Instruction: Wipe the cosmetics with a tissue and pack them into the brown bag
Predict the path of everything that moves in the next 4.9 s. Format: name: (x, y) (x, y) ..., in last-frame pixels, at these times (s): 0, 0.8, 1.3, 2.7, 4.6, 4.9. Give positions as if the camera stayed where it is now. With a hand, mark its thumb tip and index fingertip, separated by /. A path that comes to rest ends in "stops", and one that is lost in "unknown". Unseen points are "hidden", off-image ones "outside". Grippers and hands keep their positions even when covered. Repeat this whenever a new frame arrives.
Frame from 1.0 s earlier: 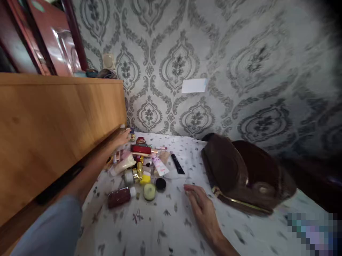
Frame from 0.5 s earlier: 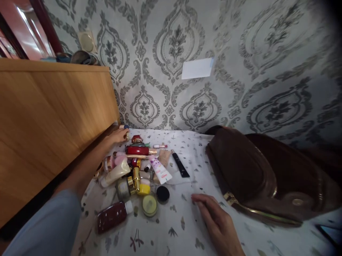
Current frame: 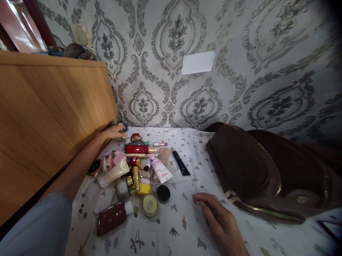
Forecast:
red jar with gold lid: (136, 138) (135, 135) hidden (201, 211) (205, 212) (213, 209)
left hand: (126, 135)/(125, 130) (139, 133)/(138, 132) unknown
right hand: (201, 200)/(194, 199) (201, 200)/(194, 199) (200, 202)/(194, 196) (191, 227)/(193, 195) (194, 223)/(199, 194) (201, 218)/(207, 193)

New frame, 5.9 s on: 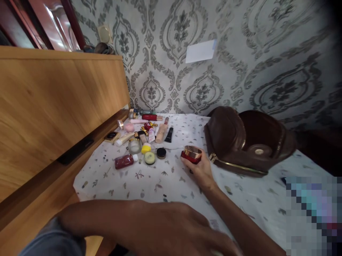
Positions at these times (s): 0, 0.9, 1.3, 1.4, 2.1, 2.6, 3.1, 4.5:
red jar with gold lid: (191, 154) (190, 155) (189, 155) (189, 155) (182, 158) (182, 164) (181, 164) (184, 161)
dark red bottle with white cap: (126, 161) (127, 161) (123, 154) (123, 152) stops
left hand: outside (133, 157)/(134, 144) (122, 158)/(126, 155) (120, 152)/(125, 151) (153, 138)/(155, 139) (174, 167)/(178, 166) (171, 169)/(181, 164) (158, 147)/(164, 147)
right hand: (181, 156)/(191, 148) (180, 156)/(189, 148) (179, 158)/(187, 148) (178, 159)/(187, 147) (174, 166)/(180, 150) (173, 170)/(176, 154) (174, 170)/(176, 151) (179, 166)/(186, 147)

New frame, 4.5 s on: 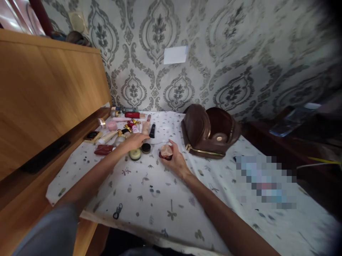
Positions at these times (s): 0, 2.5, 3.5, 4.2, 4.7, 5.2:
white tissue: (156, 141) (167, 182) (167, 152) (160, 152) (160, 151) (154, 149)
left hand: (142, 142)/(148, 142) (153, 147)/(171, 144) (167, 155)/(168, 144) (161, 150)/(158, 150) (162, 147)/(157, 151) (161, 144)/(157, 149)
right hand: (162, 157)/(167, 140) (162, 159)/(171, 140) (162, 161)/(166, 148) (163, 157)/(166, 144) (162, 159)/(162, 140) (159, 162)/(164, 140)

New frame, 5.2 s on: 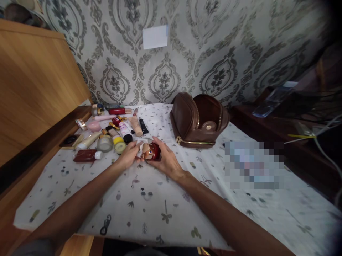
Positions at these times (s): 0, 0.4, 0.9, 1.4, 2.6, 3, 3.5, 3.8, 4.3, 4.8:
red jar with gold lid: (152, 151) (153, 148) (156, 148) (154, 150) (156, 150) (154, 150) (156, 150) (152, 153) (158, 150) (162, 144)
white tissue: (142, 148) (142, 145) (145, 152) (148, 143) (149, 143) (149, 140) (151, 146) (152, 146) (153, 144) (157, 139)
left hand: (147, 141)/(145, 147) (146, 150)/(148, 143) (150, 150)/(148, 151) (156, 151)/(148, 141) (154, 149)/(150, 144) (151, 150)/(150, 147) (151, 154)/(152, 143) (151, 157)/(152, 143) (150, 149)/(151, 143) (149, 154)/(158, 141)
right hand: (149, 161)/(151, 137) (148, 158)/(153, 139) (146, 156)/(155, 138) (147, 160)/(153, 141) (147, 162)/(153, 138) (148, 161)/(154, 138) (149, 156)/(155, 137) (154, 149)/(156, 139) (153, 155)/(154, 143) (163, 139)/(161, 140)

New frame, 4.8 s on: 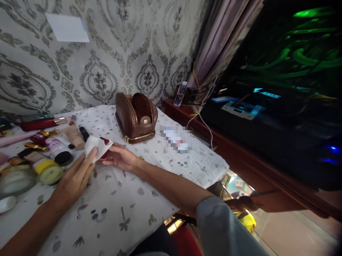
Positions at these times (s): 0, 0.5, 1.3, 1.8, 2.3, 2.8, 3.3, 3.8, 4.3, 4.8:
red jar with gold lid: (105, 151) (99, 154) (93, 165) (91, 167) (102, 167) (100, 165) (92, 167) (96, 167) (93, 170) (105, 171)
white tissue: (96, 147) (95, 147) (87, 156) (86, 163) (96, 171) (88, 172) (85, 164) (88, 160) (79, 170) (91, 174)
left hand: (93, 166)/(97, 149) (87, 158)/(87, 144) (81, 156)/(84, 158) (81, 158)/(78, 166) (91, 173)/(101, 173) (82, 178)/(84, 187) (79, 163)/(86, 159) (87, 159)/(83, 169) (79, 160)/(86, 157) (87, 179)/(100, 163)
right hand: (103, 145)/(104, 146) (98, 160)/(99, 150) (90, 171)/(90, 157) (87, 182)/(87, 160) (90, 186)/(94, 147) (86, 181)/(90, 164) (87, 183)/(91, 160) (88, 178)/(91, 163) (85, 177)/(89, 162) (98, 181)/(97, 161)

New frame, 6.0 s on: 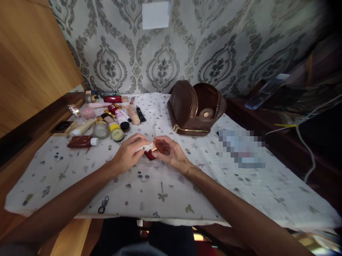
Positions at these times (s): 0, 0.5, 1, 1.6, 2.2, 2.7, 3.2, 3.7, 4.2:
right hand: (151, 154)/(153, 142) (155, 150)/(154, 137) (158, 152)/(154, 137) (158, 148)/(159, 139) (156, 148)/(159, 140) (157, 152)/(156, 136) (157, 148)/(158, 139) (157, 148)/(159, 137) (153, 151)/(157, 143)

